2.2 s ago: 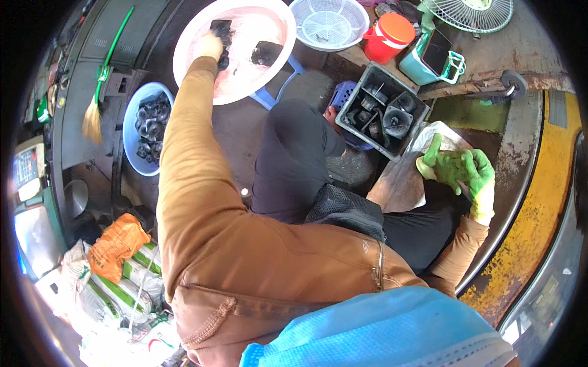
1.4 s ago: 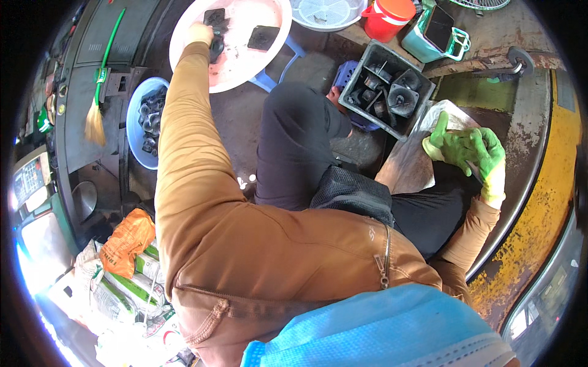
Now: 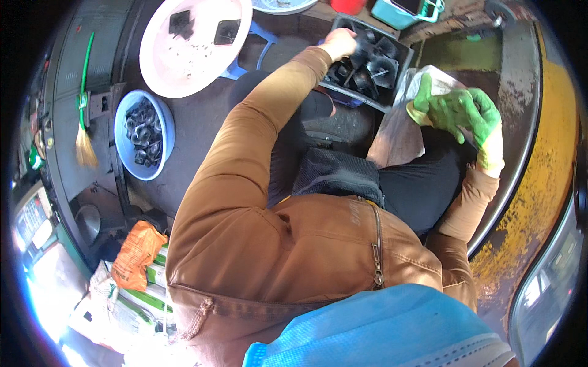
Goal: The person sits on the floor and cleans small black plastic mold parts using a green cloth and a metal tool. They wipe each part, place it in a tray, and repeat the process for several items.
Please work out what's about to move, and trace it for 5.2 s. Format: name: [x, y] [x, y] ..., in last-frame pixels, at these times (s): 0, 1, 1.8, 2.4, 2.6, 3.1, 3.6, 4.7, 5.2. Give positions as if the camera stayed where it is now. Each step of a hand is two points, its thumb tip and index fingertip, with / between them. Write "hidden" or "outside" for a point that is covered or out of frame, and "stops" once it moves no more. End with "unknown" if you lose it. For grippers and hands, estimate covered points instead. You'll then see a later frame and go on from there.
black plastic horn part: [181, 24] [181, 24] [181, 24] [167, 41] [151, 50] [153, 42] [173, 32] [355, 51] [366, 54]
black plastic horn part: [227, 32] [235, 32] [205, 39] [197, 38] [183, 33] [187, 28] [171, 40] stops
green work glove: [436, 107] [436, 105] [433, 104] [427, 103] [420, 102] [425, 103] [423, 101] [428, 110] [428, 103]
left hand: [356, 44]/[353, 34] [230, 37]/[221, 35] [200, 40]/[198, 32] [191, 40]/[184, 36] [175, 33]/[174, 29] [179, 28]/[174, 25] [174, 36]/[175, 38] [345, 54]/[333, 40] [371, 75]/[362, 45]
right hand: [465, 97]/[459, 98] [460, 93]/[457, 97] [456, 86]/[453, 91] [453, 92]/[449, 90] [450, 90]/[444, 88] [451, 95]/[448, 90] [449, 89]/[447, 91] [454, 97]/[451, 94] [444, 92]/[439, 86]

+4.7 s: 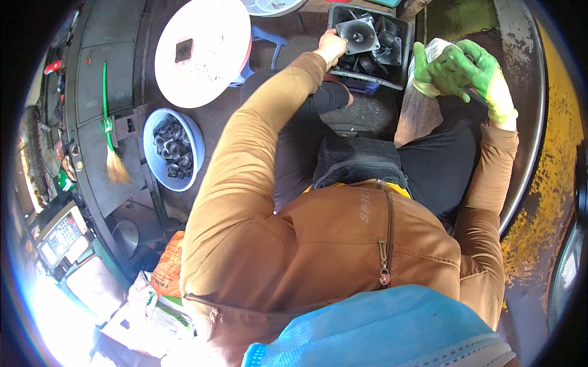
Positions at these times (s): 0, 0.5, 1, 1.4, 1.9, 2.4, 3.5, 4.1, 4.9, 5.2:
black plastic horn part: hidden hidden hidden hidden hidden hidden hidden hidden [284, 16] [213, 55]
green work glove: [433, 74] [430, 66] [367, 90] [373, 93] [370, 94] [355, 79] [399, 55] [545, 149] [230, 62] [279, 36]
left hand: [348, 41]/[334, 30] [374, 54]/[357, 27] [366, 92]/[365, 81] [367, 99]/[367, 89] [362, 100]/[363, 94] [358, 73]/[363, 72] [388, 64]/[414, 55] unknown
right hand: [453, 55]/[451, 54] [441, 51]/[436, 48] [543, 252]/[556, 243] unknown

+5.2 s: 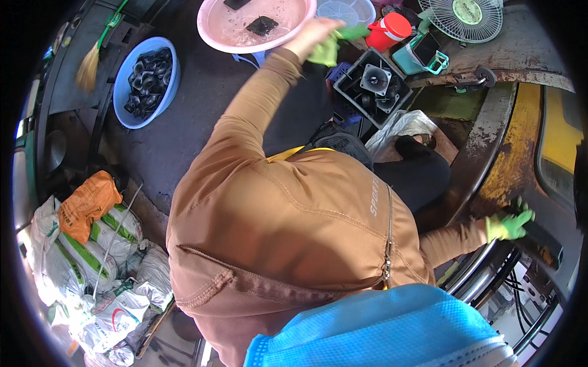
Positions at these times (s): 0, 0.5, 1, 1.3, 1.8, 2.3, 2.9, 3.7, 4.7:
green work glove: [333, 43] [352, 120] [361, 104] [351, 100] [340, 107] [338, 105] [338, 106] [341, 108] [358, 106]
yellow sliding machine door with window: [554, 161] [540, 207] [531, 271] stops
left hand: [338, 26]/[337, 29] [362, 117]/[366, 109] [356, 103]/[361, 90] [347, 101]/[358, 84] [332, 105]/[348, 97] [329, 104]/[343, 94] [331, 105]/[345, 95] [333, 107]/[346, 97] [348, 106]/[363, 96]
right hand: [527, 212]/[528, 212] [503, 260]/[507, 265] [500, 294]/[504, 301] [497, 306]/[500, 315] [482, 316]/[489, 329] [483, 312]/[489, 327] [484, 312]/[491, 323] [484, 312]/[492, 322] [489, 312]/[496, 314]

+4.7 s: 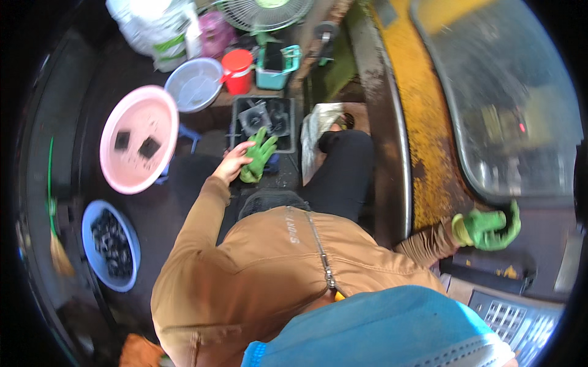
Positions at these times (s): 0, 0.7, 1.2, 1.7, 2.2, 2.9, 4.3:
black plastic horn part: [122, 140] [122, 140] [122, 141] [132, 150] [105, 144] [136, 132] [257, 129]
green work glove: [258, 155] [311, 126] [365, 112] [359, 108] [350, 107] stops
left hand: [250, 162]/[256, 144] [164, 130]/[161, 123] [137, 148]/[133, 146] [128, 154]/[126, 154] [97, 142]/[94, 143] [131, 129]/[125, 131] [165, 201]/[169, 202]
right hand: [505, 216]/[514, 211] [322, 118]/[315, 114] [375, 105]/[377, 100] [368, 101]/[368, 93] [362, 100]/[365, 88] [372, 104]/[377, 93] [363, 109]/[370, 92]

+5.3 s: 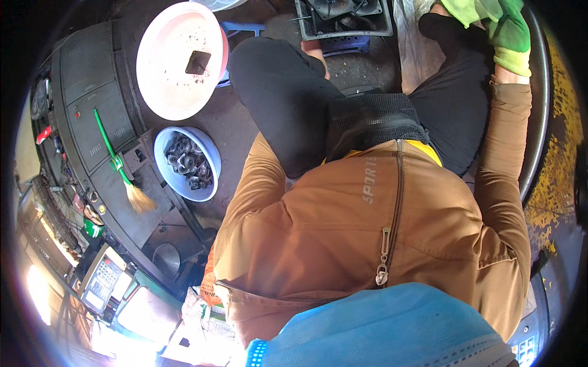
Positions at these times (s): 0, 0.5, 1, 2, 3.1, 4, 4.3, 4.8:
green work glove: hidden hidden [457, 13] outside outside [421, 3] outside outside
left hand: [306, 77]/[301, 76] [281, 90]/[276, 90] [244, 90]/[244, 90] outside outside outside outside outside

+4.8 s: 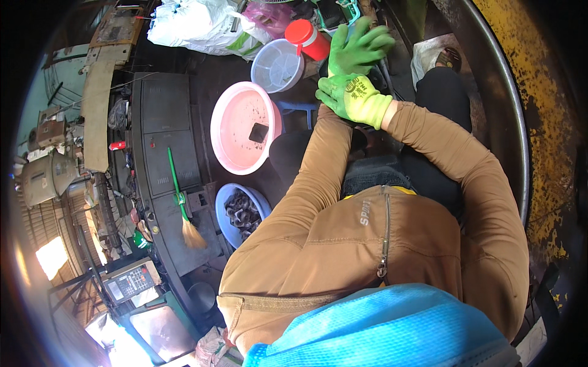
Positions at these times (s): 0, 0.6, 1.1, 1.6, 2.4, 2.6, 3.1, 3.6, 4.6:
green work glove: [355, 53] [300, 40] [296, 44] [277, 75] [325, 100] [312, 102] hidden hidden hidden
slim metal tool: hidden hidden hidden hidden hidden hidden outside outside [364, 74]
left hand: [349, 25]/[365, 18] [267, 34]/[275, 10] [303, 23]/outside [206, 85]/[212, 24] [353, 90]/[345, 72] [298, 82]/[323, 74] [282, 96]/[292, 87] [296, 95]/[304, 87] [342, 105]/[336, 104]
right hand: [321, 96]/[327, 92] [337, 71]/[327, 52] [337, 94]/[340, 83] [330, 116]/[315, 102] [326, 131]/[326, 125] [318, 143]/[314, 136] outside outside [373, 90]/[365, 92]

